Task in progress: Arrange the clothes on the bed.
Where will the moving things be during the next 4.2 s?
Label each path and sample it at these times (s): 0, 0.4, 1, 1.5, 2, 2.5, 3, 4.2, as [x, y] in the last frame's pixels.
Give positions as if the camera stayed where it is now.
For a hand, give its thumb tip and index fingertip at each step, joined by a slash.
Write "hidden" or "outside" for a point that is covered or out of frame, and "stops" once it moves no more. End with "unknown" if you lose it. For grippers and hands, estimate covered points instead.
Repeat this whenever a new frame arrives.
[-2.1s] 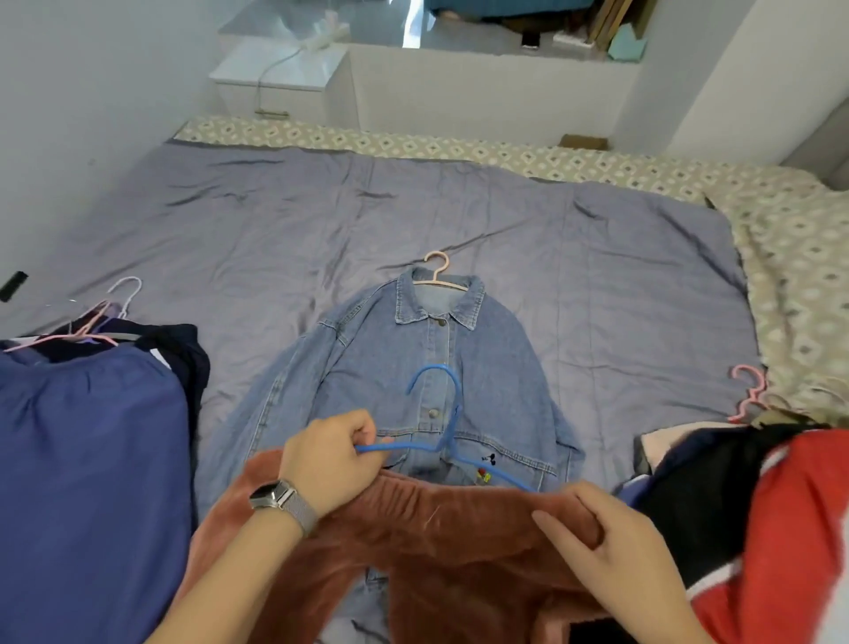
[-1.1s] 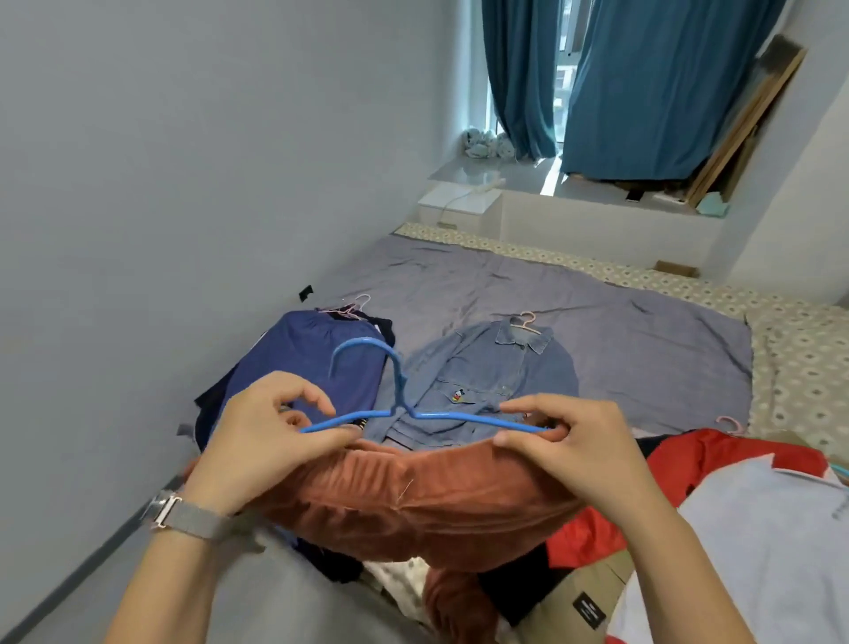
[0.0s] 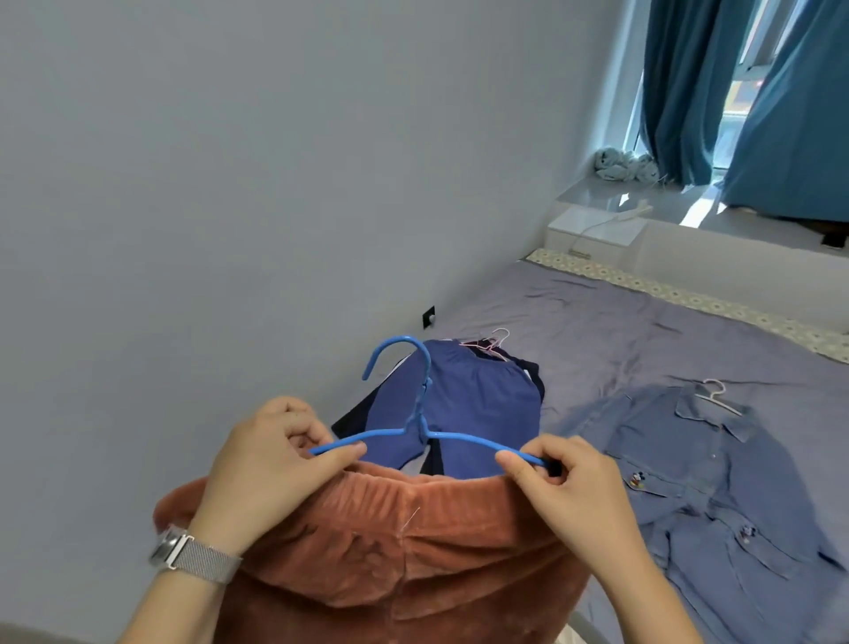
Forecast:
rust velvet pants on blue hanger: [405, 564] [436, 452] [441, 403] [457, 418] [470, 431] [447, 407] stops
denim jacket on peach hanger: [703, 511] [703, 511] [703, 511] [703, 511] [703, 511] [703, 511] [703, 511] [681, 492]
left hand: [359, 447]/[332, 448] [413, 323]/[382, 333] [417, 258]/[412, 254] [452, 308]/[450, 301] [479, 328]/[476, 320] [568, 404]/[567, 393] [660, 463]/[664, 449] [688, 482]/[691, 466]
right hand: [498, 460]/[516, 481] [503, 320]/[512, 329] [522, 278]/[510, 272] [524, 349]/[526, 340] [533, 402]/[529, 393] [628, 468]/[627, 459] [777, 554]/[788, 547] [757, 479]/[774, 486]

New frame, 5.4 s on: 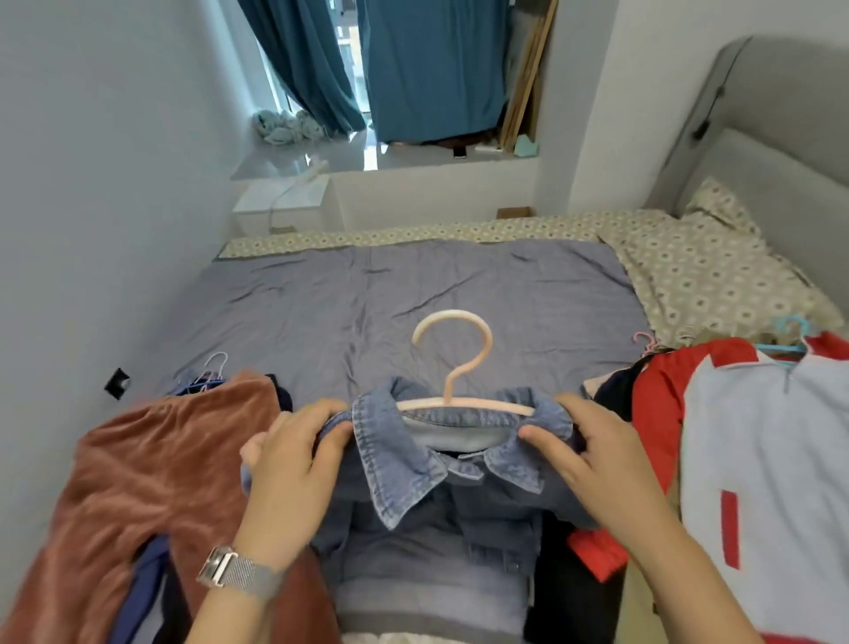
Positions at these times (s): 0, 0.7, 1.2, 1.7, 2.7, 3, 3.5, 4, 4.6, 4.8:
denim jacket on peach hanger: [438, 498] outside outside outside [817, 456] [761, 465] [770, 460] [770, 460] hidden hidden

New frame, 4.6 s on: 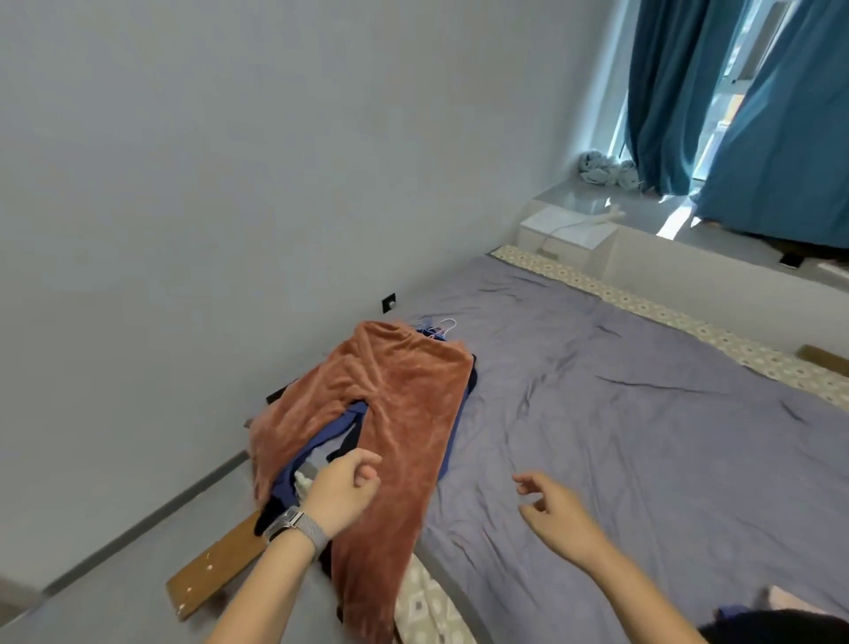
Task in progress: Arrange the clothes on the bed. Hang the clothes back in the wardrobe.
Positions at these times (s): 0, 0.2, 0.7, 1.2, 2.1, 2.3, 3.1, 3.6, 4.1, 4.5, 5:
rust velvet pants on blue hanger: [391, 412] [391, 412] [391, 412] [391, 412] [391, 412] [401, 400] [383, 400] [382, 409] [391, 394] [387, 403] [387, 421]
blue pants on pink hanger: [318, 445] [318, 445] [318, 445] [318, 445] hidden hidden [444, 395] [444, 393] [451, 378] [452, 382] [476, 379]
left hand: [376, 473]/[385, 460] [288, 429]/[302, 419] [313, 362]/[326, 358] [343, 334]/[352, 323] [395, 326]/[394, 327] [401, 330]/[403, 326] [404, 333]/[407, 324] [399, 327]/[398, 330] [380, 311]/[373, 301] [365, 316]/[351, 307] [337, 323]/[315, 322]
right hand: [525, 507]/[514, 479] [430, 453]/[428, 433] [412, 394]/[421, 380] [408, 360]/[424, 359] [434, 362]/[444, 356] [433, 373]/[442, 368] [410, 332]/[420, 351] [418, 346]/[423, 365] [425, 322]/[434, 345] [417, 328]/[431, 351] [501, 352]/[518, 328]

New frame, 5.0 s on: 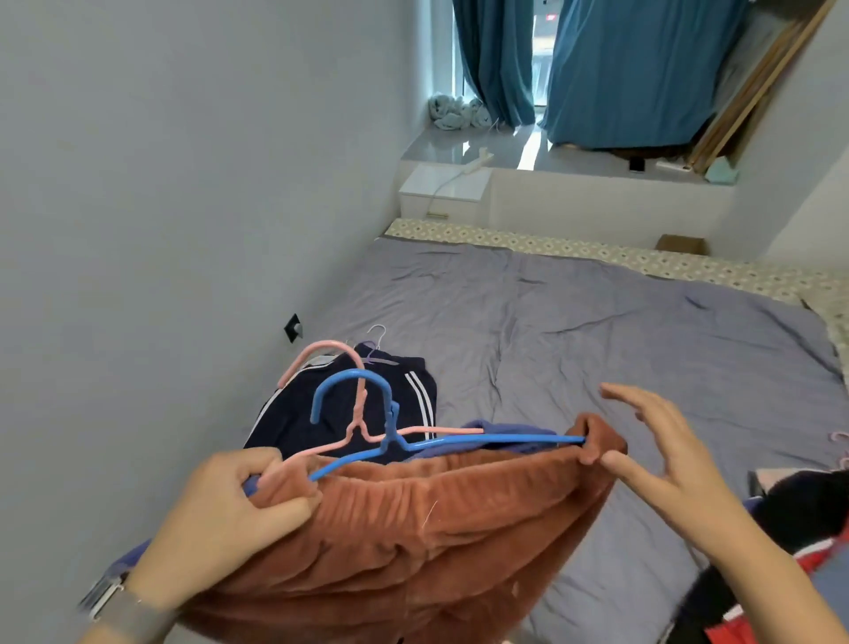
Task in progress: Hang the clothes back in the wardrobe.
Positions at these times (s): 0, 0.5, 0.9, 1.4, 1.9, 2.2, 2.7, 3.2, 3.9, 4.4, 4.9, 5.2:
rust velvet pants on blue hanger: [418, 551] outside outside outside hidden hidden hidden hidden hidden hidden hidden hidden
blue pants on pink hanger: [497, 436] [393, 542] outside outside hidden hidden hidden hidden hidden hidden hidden hidden
left hand: [323, 501]/[273, 502] outside outside unknown
right hand: [604, 451]/[596, 396] [438, 626]/[425, 472] [385, 633]/[426, 574] outside unknown

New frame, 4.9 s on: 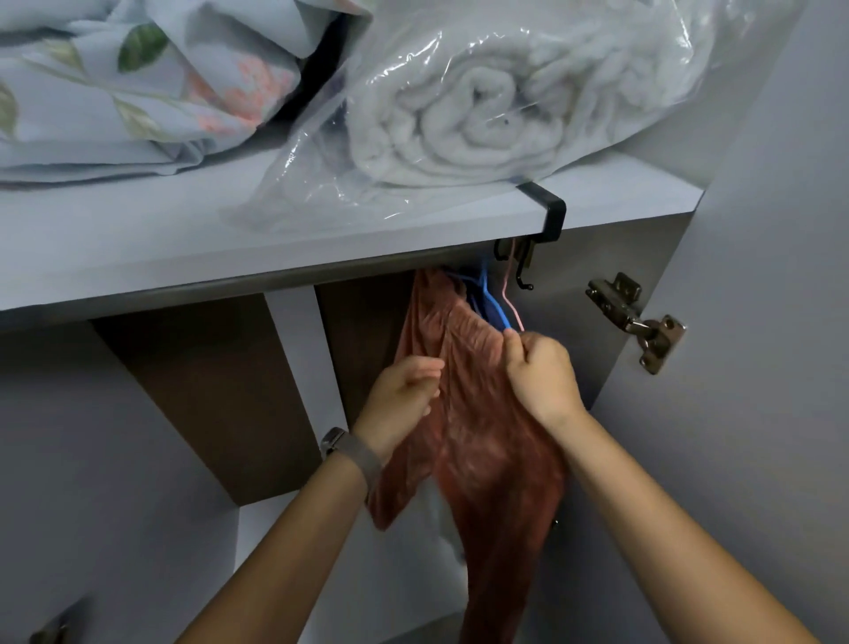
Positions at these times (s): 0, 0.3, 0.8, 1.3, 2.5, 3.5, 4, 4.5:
rust velvet pants on blue hanger: [478, 432] [466, 414] [475, 422] [482, 439] hidden hidden hidden hidden
left hand: [434, 372]/[449, 358] [408, 382]/[423, 377] [436, 400]/[449, 401] [468, 476]/[486, 464] unknown
right hand: [510, 331]/[516, 366] [500, 324]/[501, 343] [494, 361]/[503, 350] [556, 538]/[549, 551] unknown

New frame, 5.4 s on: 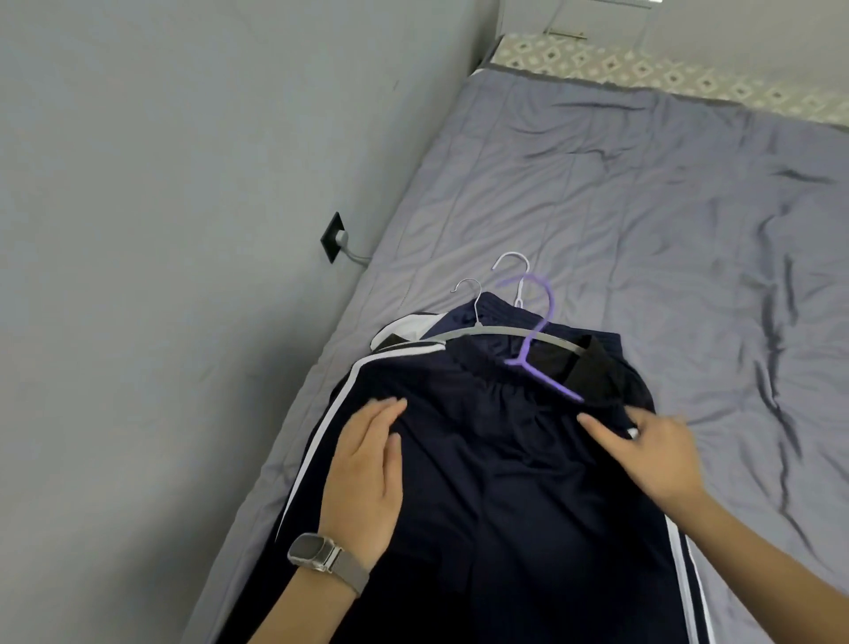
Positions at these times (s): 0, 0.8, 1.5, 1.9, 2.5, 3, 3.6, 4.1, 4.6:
navy striped track pants on purple hanger: [484, 505] [499, 550] [501, 584] [501, 624] outside hidden hidden hidden hidden
black pants on grey hanger: [564, 361] [457, 380] [455, 400] [474, 461] outside hidden hidden hidden hidden
left hand: [403, 431]/[406, 393] [430, 433]/[427, 432] [423, 470]/[419, 468] [465, 542]/[456, 533] outside unknown
right hand: [582, 415]/[615, 442] [570, 381]/[582, 323] [591, 416]/[590, 401] [589, 484]/[661, 508] unknown

